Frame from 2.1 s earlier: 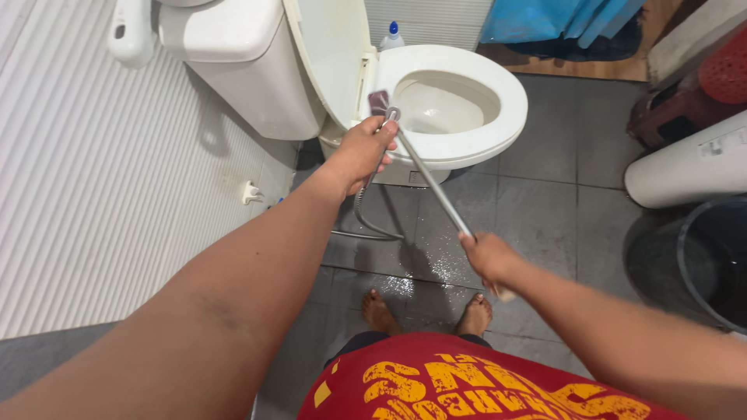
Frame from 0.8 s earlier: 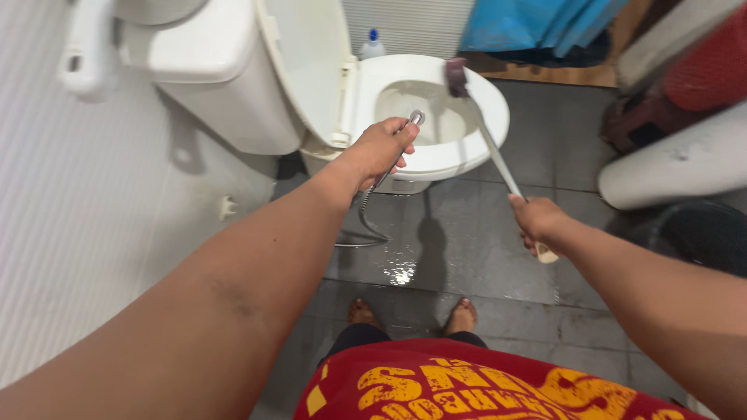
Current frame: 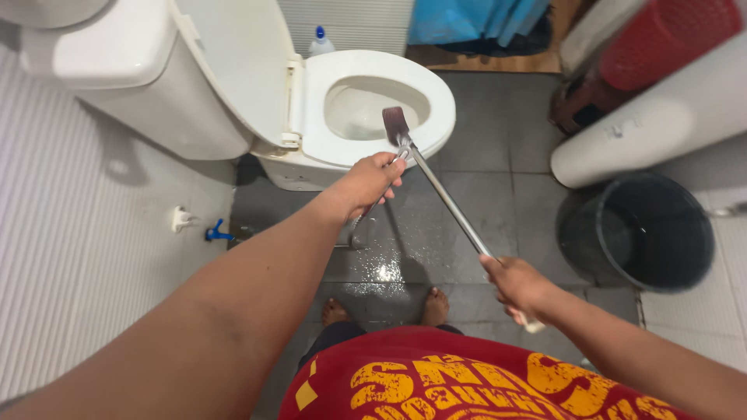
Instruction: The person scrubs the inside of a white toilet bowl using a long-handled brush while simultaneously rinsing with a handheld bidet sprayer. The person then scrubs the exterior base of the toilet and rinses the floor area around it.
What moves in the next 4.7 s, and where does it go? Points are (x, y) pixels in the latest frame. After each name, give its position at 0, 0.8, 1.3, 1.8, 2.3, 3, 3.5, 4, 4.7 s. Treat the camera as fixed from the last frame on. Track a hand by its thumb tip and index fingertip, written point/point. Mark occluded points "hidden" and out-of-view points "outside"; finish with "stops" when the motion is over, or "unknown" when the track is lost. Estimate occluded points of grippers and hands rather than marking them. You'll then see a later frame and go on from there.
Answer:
long-handled toilet brush: (455, 212) (482, 209) (482, 82) (479, 97) (535, 138) (460, 91) (369, 39) (438, 178) (427, 215)
chrome bidet sprayer with hose: (393, 165) (429, 164) (437, 157) (421, 132) (438, 116) (292, 75) (305, 130) (332, 151) (351, 157)
white toilet seat: (378, 107) (378, 107) (378, 107) (378, 107) (389, 97) (319, 65) (245, 37) stops
left hand: (403, 163)/(403, 165) (442, 149)/(439, 154) (459, 144)/(451, 154) (439, 131)/(430, 134) (455, 112)/(451, 117) (305, 48)/(307, 71) (303, 86)/(309, 117) (340, 130)/(342, 141) (369, 146)/(358, 146)
right hand: (488, 257)/(495, 284) (524, 241)/(531, 252) (474, 144)/(477, 144) (473, 159)/(477, 153) (528, 198)/(533, 201) (470, 181)/(480, 182) (404, 137)/(420, 133) (479, 219)/(481, 237) (456, 237)/(466, 272)

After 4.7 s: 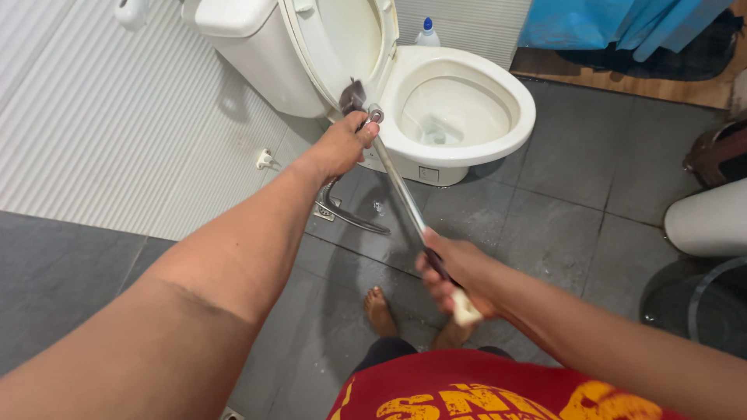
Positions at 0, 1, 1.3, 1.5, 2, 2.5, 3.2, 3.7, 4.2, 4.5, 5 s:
long-handled toilet brush: (406, 198) (389, 190) (395, 119) (385, 166) (378, 103) (398, 64) (359, 44) (342, 35) (344, 41) (339, 22) (346, 22)
chrome bidet sprayer with hose: (363, 132) (337, 129) (341, 118) (332, 110) (337, 90) (357, 79) (324, 54) (311, 49) outside outside (290, 3)
left hand: (377, 125)/(376, 125) (348, 123)/(354, 131) (346, 114)/(353, 121) (339, 107)/(347, 112) (346, 89)/(352, 90) (365, 76)/(370, 80) (335, 46)/(341, 51) (320, 38)/(327, 43) outside outside outside
right hand: (430, 228)/(427, 264) (403, 226)/(407, 254) (404, 152)/(405, 181) (394, 198)/(399, 235) (388, 129)/(380, 152) (408, 97)/(399, 123) (380, 100)/(379, 140) (361, 92)/(363, 132) (367, 104)/(369, 148) (359, 86)/(360, 127) (368, 78)/(368, 114)

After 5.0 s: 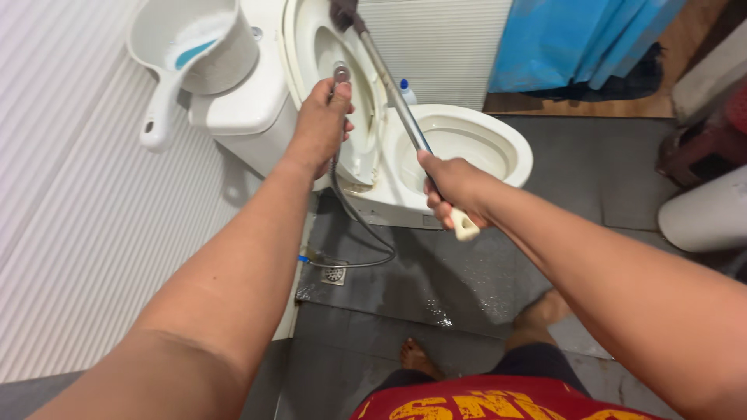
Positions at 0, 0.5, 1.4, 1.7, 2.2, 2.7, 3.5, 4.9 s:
long-handled toilet brush: (400, 107) (399, 124) (416, 131) (417, 126) (422, 166) (416, 136) (426, 172) (419, 279)
chrome bidet sprayer with hose: (337, 96) (335, 103) (366, 114) (368, 130) (363, 138) (341, 110) (350, 124) (350, 200)
left hand: (347, 84)/(348, 85) (346, 92)/(351, 92) (374, 111)/(377, 113) (379, 128)/(380, 127) (371, 131)/(374, 131) (349, 104)/(351, 103) (357, 114)/(361, 114) (359, 196)/(361, 191)
right hand: (426, 154)/(432, 188) (427, 171)/(431, 209) (428, 165)/(434, 193) (428, 152)/(430, 176) (433, 183)/(438, 208) (438, 174)/(446, 212) (468, 234)/(475, 274) (449, 348)/(459, 390)

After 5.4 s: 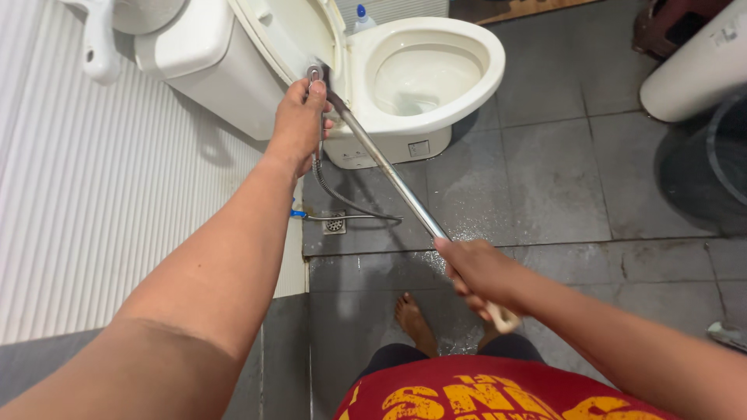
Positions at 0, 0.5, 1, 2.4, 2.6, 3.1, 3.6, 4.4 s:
long-handled toilet brush: (404, 191) (397, 193) (392, 182) (422, 157) (412, 138) (403, 42) (417, 58) (514, 143)
chrome bidet sprayer with hose: (316, 96) (311, 99) (333, 113) (335, 90) (338, 84) (326, 63) (368, 40) (409, 116)
left hand: (321, 84)/(327, 89) (319, 89)/(324, 91) (338, 105)/(344, 108) (344, 77)/(347, 84) (343, 79)/(348, 84) (332, 57)/(338, 62) (374, 34)/(381, 41) (417, 106)/(418, 110)
right hand: (443, 243)/(454, 276) (421, 229)/(444, 275) (406, 212)/(418, 249) (454, 188)/(461, 211) (436, 166)/(443, 189) (422, 69)/(434, 89) (433, 82)/(446, 108) (555, 176)/(577, 195)

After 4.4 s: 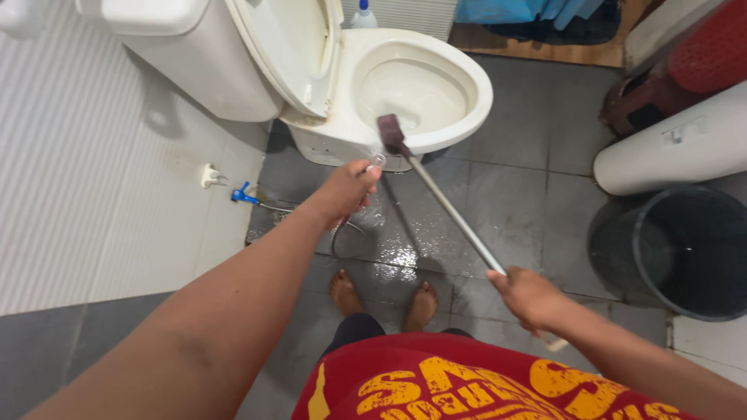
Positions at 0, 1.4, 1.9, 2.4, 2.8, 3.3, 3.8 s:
long-handled toilet brush: (462, 225) (575, 169) (527, 64) (461, 37) (532, 21) outside (495, 64)
chrome bidet sprayer with hose: (368, 176) (515, 106) (497, 57) (455, 20) (478, 38) (524, 59) (471, 85)
left hand: (378, 171)/(378, 170) (531, 103)/(522, 108) (513, 48)/(503, 60) (471, 8)/(463, 24) (493, 21)/(485, 40) (542, 46)/(527, 60) (486, 70)/(472, 83)
right hand: (491, 271)/(506, 290) (593, 209)/(605, 244) (557, 103)/(570, 127) (496, 57)/(514, 74) (582, 29)/(595, 35) outside (498, 57)/(523, 59)

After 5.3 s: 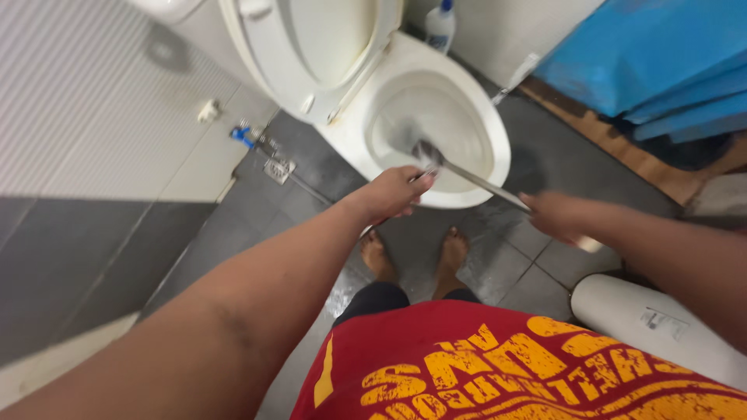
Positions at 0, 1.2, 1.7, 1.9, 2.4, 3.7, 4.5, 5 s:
long-handled toilet brush: (496, 191) (500, 130) (476, 158) (453, 183) (436, 154) (418, 146) (453, 242) (433, 275)
chrome bidet sprayer with hose: (416, 180) (430, 190) (416, 177) (379, 188) (393, 158) (400, 224) (440, 220) (422, 251)
left hand: (430, 181)/(428, 182) (447, 186)/(442, 188) (435, 172)/(429, 173) (393, 180)/(393, 183) (410, 153)/(408, 155) (422, 190)/(424, 196) (459, 180)/(461, 190) (412, 169)/(433, 196)
right hand: (534, 219)/(523, 194) (560, 140)/(535, 122) (501, 171)/(499, 173) (491, 193)/(497, 204) (437, 163)/(445, 165) (430, 131)/(424, 135) (449, 219)/(437, 216) (428, 250)/(413, 254)

